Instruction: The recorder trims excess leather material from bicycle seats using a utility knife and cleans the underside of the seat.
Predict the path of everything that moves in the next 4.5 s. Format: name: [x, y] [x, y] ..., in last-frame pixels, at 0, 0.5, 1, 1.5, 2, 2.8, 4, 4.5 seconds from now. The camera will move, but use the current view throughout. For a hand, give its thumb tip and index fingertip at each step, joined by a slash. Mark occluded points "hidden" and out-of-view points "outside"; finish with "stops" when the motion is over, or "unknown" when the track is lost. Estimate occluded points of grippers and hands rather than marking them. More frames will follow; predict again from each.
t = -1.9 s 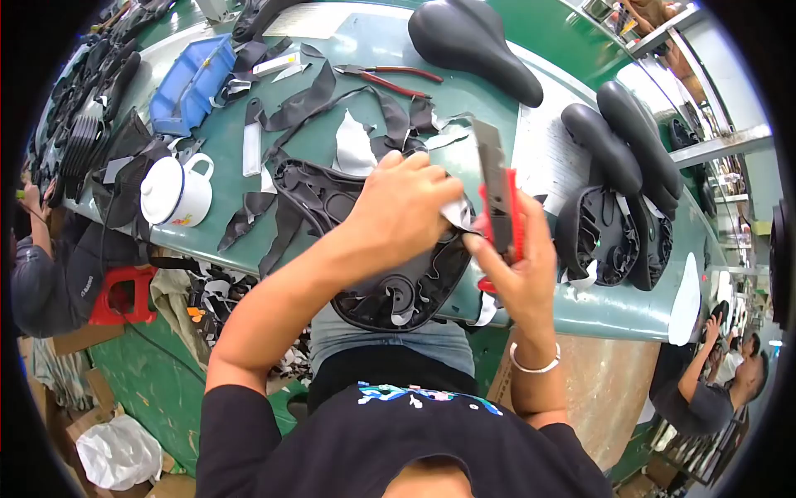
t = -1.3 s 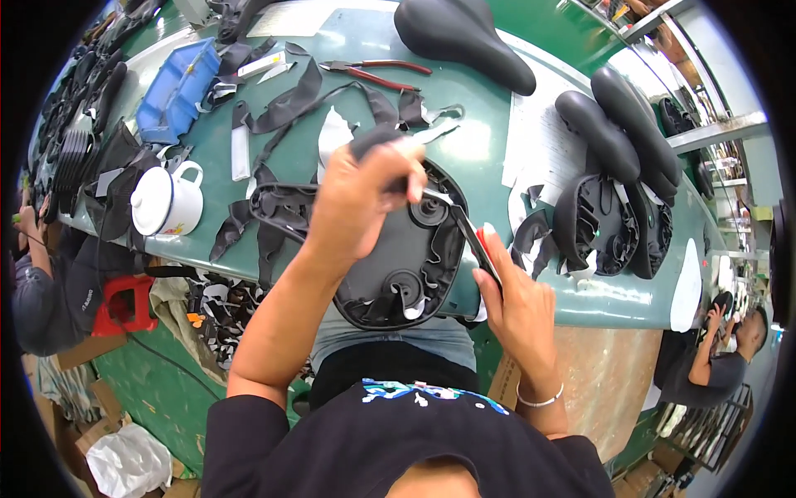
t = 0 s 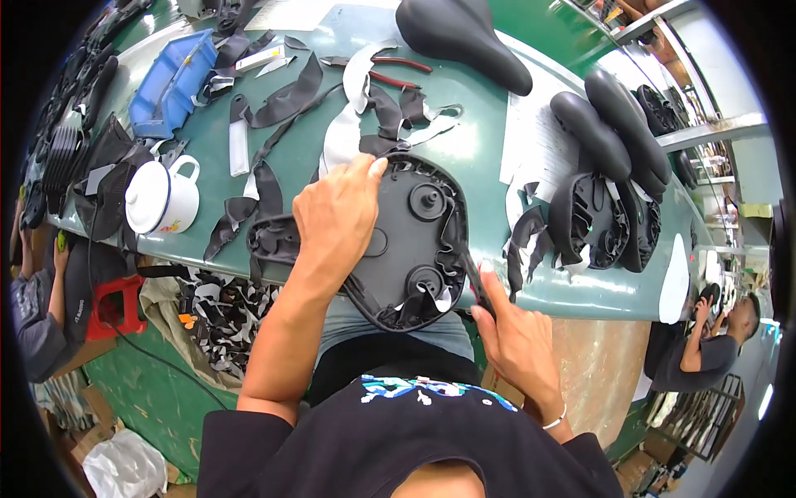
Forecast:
red utility knife: [476, 280] [494, 200] [486, 240] [482, 226] [499, 265] [467, 322] [534, 36] [546, 169]
black bicycle seat: [386, 243] [384, 235] [389, 237] [407, 280] [398, 296] outside stops
black bicycle seat: [458, 35] [458, 35] [458, 35] [458, 35] [458, 35] [458, 35] [487, 3] [416, 146]
black and white leather strip: hidden [474, 224] [448, 185] [342, 188] [438, 241] [168, 173] hidden hidden
left hand: [382, 165]/[366, 173] [377, 168]/[366, 157] [442, 182]/[427, 179] [324, 182]/[356, 192] [446, 236]/[431, 227] [101, 229]/[114, 214] [403, 144]/[386, 107] [379, 106]/[367, 98]
right hand: [484, 312]/[487, 267] [475, 241]/[485, 194] [492, 270]/[496, 228] [510, 255]/[488, 214] [510, 290]/[498, 245] [465, 349]/[477, 307] [514, 33]/[520, 29] [510, 190]/[524, 161]

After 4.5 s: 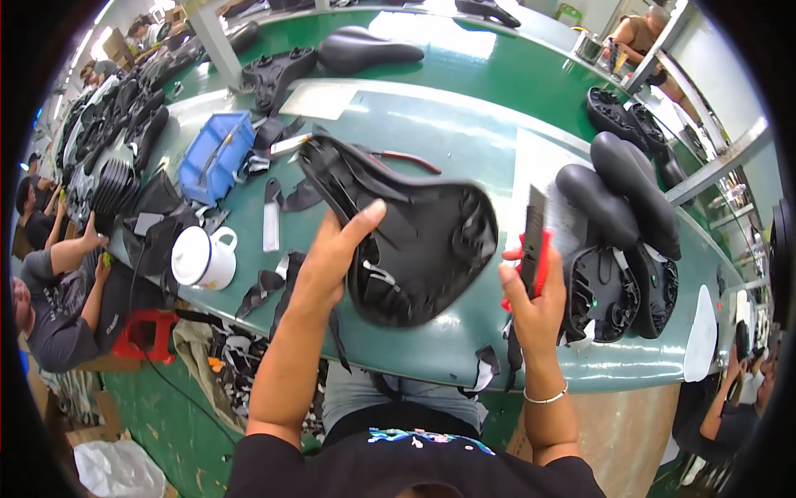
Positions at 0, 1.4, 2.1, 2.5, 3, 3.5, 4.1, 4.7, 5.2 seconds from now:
red utility knife: [534, 249] [480, 268] [469, 340] [463, 331] [474, 312] [500, 357] [494, 372] [487, 377] [544, 345]
black bicycle seat: [408, 239] [394, 335] [394, 331] [396, 295] [418, 372] [409, 387] [428, 381] [432, 354] [344, 44]
black and white leather strip: hidden [464, 282] [330, 242] [380, 181] [249, 357] [475, 313] [461, 322] [411, 276] [315, 236]
left hand: [375, 204]/[372, 191] [421, 321]/[419, 284] [293, 222]/[308, 241] [380, 190]/[368, 213] [172, 333]/[230, 380] [446, 348]/[440, 336] [449, 325]/[442, 289] [408, 259]/[407, 265] [339, 225]/[315, 204]
right hand: [498, 273]/[514, 243] [452, 308]/[470, 256] [478, 371]/[478, 328] [475, 360]/[472, 321] [506, 329]/[479, 302] [507, 376]/[493, 335] [497, 395]/[507, 355] [485, 401]/[501, 360] [524, 366]/[552, 330]

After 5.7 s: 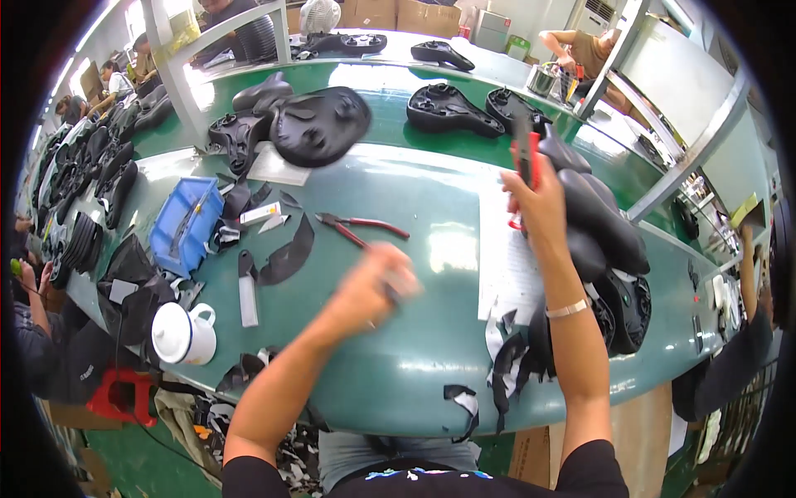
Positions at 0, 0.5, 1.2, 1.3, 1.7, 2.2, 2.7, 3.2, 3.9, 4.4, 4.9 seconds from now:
red utility knife: [525, 162] [440, 120] [494, 130] [492, 122] [476, 135] [536, 162] [559, 189] [458, 346] [443, 402] [448, 314] [467, 336]
black bicycle seat: [448, 111] [437, 104] [404, 219] [404, 217] [405, 219] [407, 261] [405, 256] [356, 363] [353, 396] [351, 406] [380, 385]
black bicycle seat: [511, 108] [511, 108] [486, 103] [486, 103] [445, 120] [427, 184] stops
black bicycle seat: [563, 152] [563, 152] [563, 152] [563, 152] [563, 152] [509, 141] [510, 162] [508, 189] stops
black and white leather strip: [392, 294] [398, 365] [401, 377] [401, 377] [401, 377] [401, 377] [401, 377] hidden hidden hidden hidden
black and white leather strip: hidden hidden hidden hidden hidden hidden hidden hidden hidden [428, 347] [418, 318]
left hand: [405, 287]/[406, 262] [366, 251]/[381, 254] [369, 254]/[356, 223] [369, 260]/[357, 228] [368, 259]/[362, 223] [337, 257]/[384, 229] [348, 250]/[383, 221] [312, 314]/[318, 299] [323, 335]/[315, 328] [312, 376]/[291, 356] [417, 336]/[417, 319]
right hand: [505, 175]/[512, 158] [426, 121]/[433, 118] [483, 122]/[488, 120] [480, 115]/[487, 115] [462, 133]/[469, 131] [526, 147]/[534, 148] [546, 176]/[547, 169] [454, 363]/[457, 331] [447, 429]/[444, 387] [433, 345]/[438, 301] [461, 364]/[473, 308]

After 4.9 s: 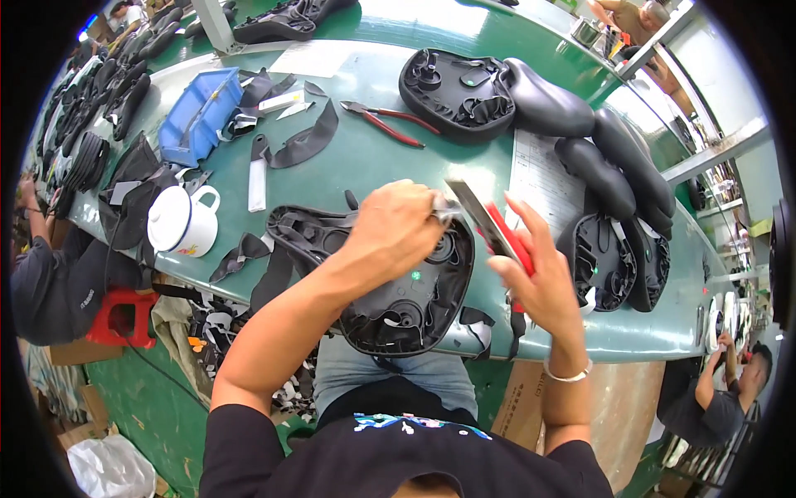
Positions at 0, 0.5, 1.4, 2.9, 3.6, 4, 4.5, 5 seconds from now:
red utility knife: [498, 234] [482, 274] [500, 254] [533, 351] [496, 125] [490, 305] [499, 286] [507, 278]
black bicycle seat: [396, 276] [400, 263] [405, 265] [428, 317] [328, 33] stops
black bicycle seat: [458, 95] [458, 95] [458, 95] [458, 95] [450, 94] [390, 275] [388, 265] [378, 296]
black and white leather strip: [445, 209] [354, 143] [370, 190] [404, 253] [402, 301] hidden hidden hidden
left hand: [441, 229]/[443, 211] [371, 136]/[378, 167] [382, 166]/[400, 183] [409, 263]/[393, 237] [376, 279]/[384, 259] [356, 187]/[372, 196] [407, 180]/[402, 182] [338, 231]/[338, 222]
right hand: [489, 264]/[507, 205] [490, 309]/[491, 262] [512, 280]/[500, 243] [503, 370]/[527, 339] [475, 148]/[485, 135] [477, 325]/[482, 286] [508, 316]/[501, 274] [481, 308]/[511, 260]

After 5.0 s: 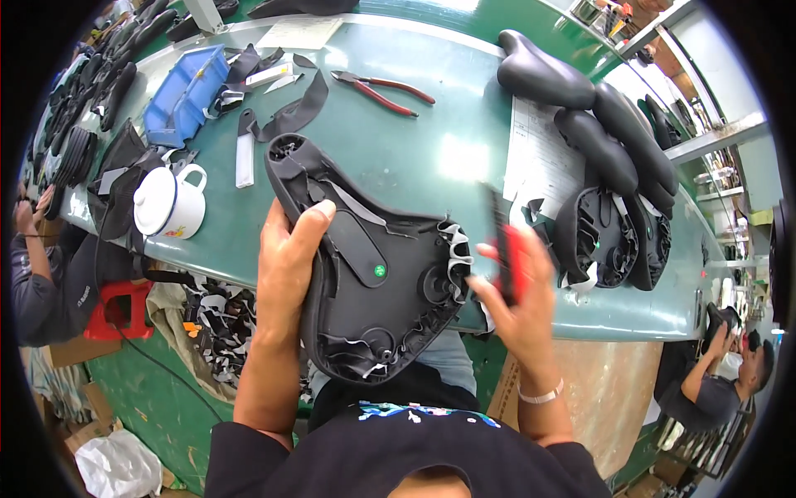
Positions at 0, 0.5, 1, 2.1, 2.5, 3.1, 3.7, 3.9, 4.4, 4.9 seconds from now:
red utility knife: [506, 251] [515, 205] [487, 271] [489, 261] [502, 248] [511, 264] [480, 329] [473, 366] [590, 208] [671, 234]
black bicycle seat: [373, 271] [394, 258] [406, 232] [402, 247] [412, 228] [401, 248] [423, 283] [419, 310] [405, 322] [375, 187]
black and white leather strip: [455, 247] [457, 198] [339, 141] [393, 132] [409, 237] hidden hidden hidden hidden hidden
left hand: [328, 204]/[329, 195] [461, 217]/[448, 191] [326, 101]/[352, 137] [394, 90]/[401, 140] [431, 225]/[413, 214] [375, 244]/[371, 206] [435, 338]/[376, 267] [441, 360]/[372, 299] [335, 340]/[348, 282] [286, 210]/[306, 176]
right hand: [479, 282]/[510, 232] [490, 237]/[519, 185] [489, 299]/[500, 255] [488, 296]/[503, 252] [509, 276]/[510, 232] [522, 286]/[516, 245] [473, 354]/[496, 318] [475, 381]/[487, 345] [596, 224]/[614, 208] [650, 228]/[659, 211]

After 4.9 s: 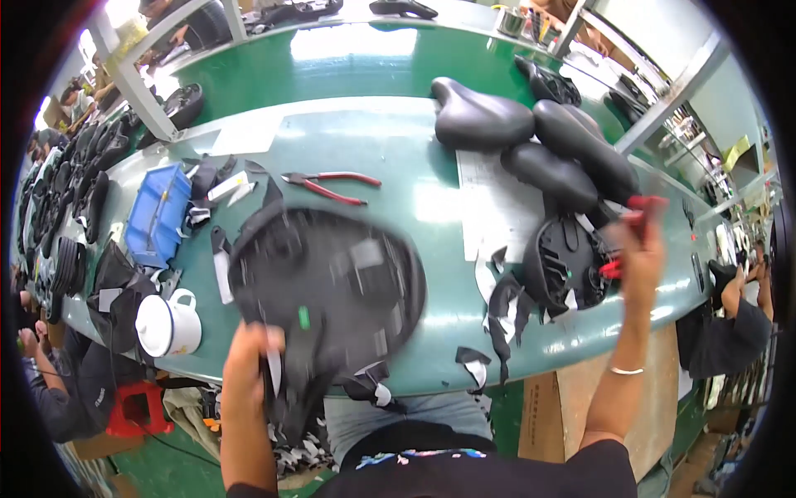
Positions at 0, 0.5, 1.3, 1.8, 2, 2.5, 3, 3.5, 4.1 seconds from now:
red utility knife: [632, 230] [486, 129] [481, 327] [454, 331] [457, 373] [484, 240] [482, 292] [443, 322] [449, 294]
black bicycle seat: [326, 299] [331, 114] stops
black bicycle seat: [480, 120] [468, 115] [382, 320] [360, 325] [357, 340] [344, 343] [367, 338] [366, 340] [379, 318]
black and white leather strip: hidden hidden hidden hidden hidden [443, 278] [384, 306] [307, 262] [377, 259]
left hand: [262, 327]/[273, 290] [431, 392]/[438, 376] [350, 274]/[359, 260] [344, 282]/[349, 267] [323, 311]/[323, 285] [292, 346]/[254, 322] [383, 303]/[373, 298] [348, 258]/[359, 284] [367, 246]/[351, 261]
right hand: [608, 234]/[614, 212] [467, 124]/[475, 116] [472, 359]/[478, 316] [466, 360]/[453, 321] [458, 394]/[466, 350] [445, 271]/[453, 227] [470, 321]/[479, 264] [464, 350]/[452, 309] [460, 322]/[452, 282]

